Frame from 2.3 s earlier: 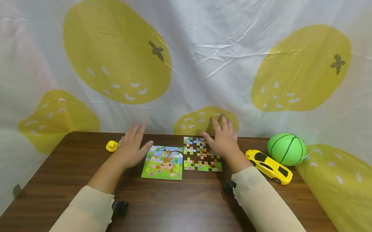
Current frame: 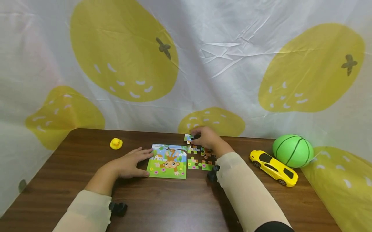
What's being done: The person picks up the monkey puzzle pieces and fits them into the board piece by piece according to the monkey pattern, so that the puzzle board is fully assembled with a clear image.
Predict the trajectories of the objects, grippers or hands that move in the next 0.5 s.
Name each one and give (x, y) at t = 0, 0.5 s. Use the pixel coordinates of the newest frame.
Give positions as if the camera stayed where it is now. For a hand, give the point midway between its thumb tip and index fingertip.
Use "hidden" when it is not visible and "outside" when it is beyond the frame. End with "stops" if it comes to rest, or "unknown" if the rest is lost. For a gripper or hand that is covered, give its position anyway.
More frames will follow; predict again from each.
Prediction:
blue sky corner puzzle piece with leaves: (189, 138) (175, 139)
right hand: (192, 136) (179, 138)

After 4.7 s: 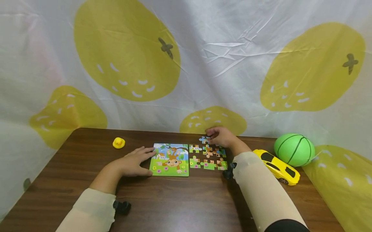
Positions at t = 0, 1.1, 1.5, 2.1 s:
blue edge puzzle piece with branch and monkey tail: (205, 140) (205, 139) (206, 139) (195, 137)
right hand: (208, 136) (207, 139) (207, 137) (198, 134)

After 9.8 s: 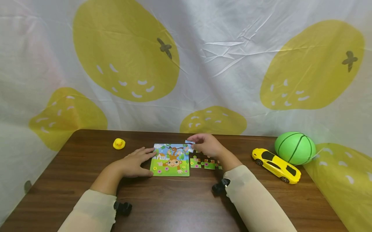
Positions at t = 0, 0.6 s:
right hand: (191, 142) (183, 144)

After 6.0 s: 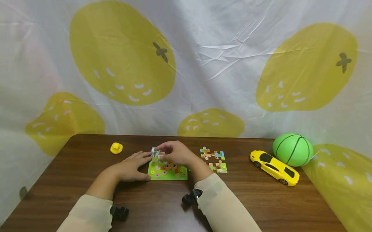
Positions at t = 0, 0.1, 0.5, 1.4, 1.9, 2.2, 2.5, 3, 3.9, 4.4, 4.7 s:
right hand: (162, 152) (161, 152) (163, 155) (161, 159) (161, 159) (161, 160) (161, 160) (161, 159) (186, 141) (208, 143) (210, 147)

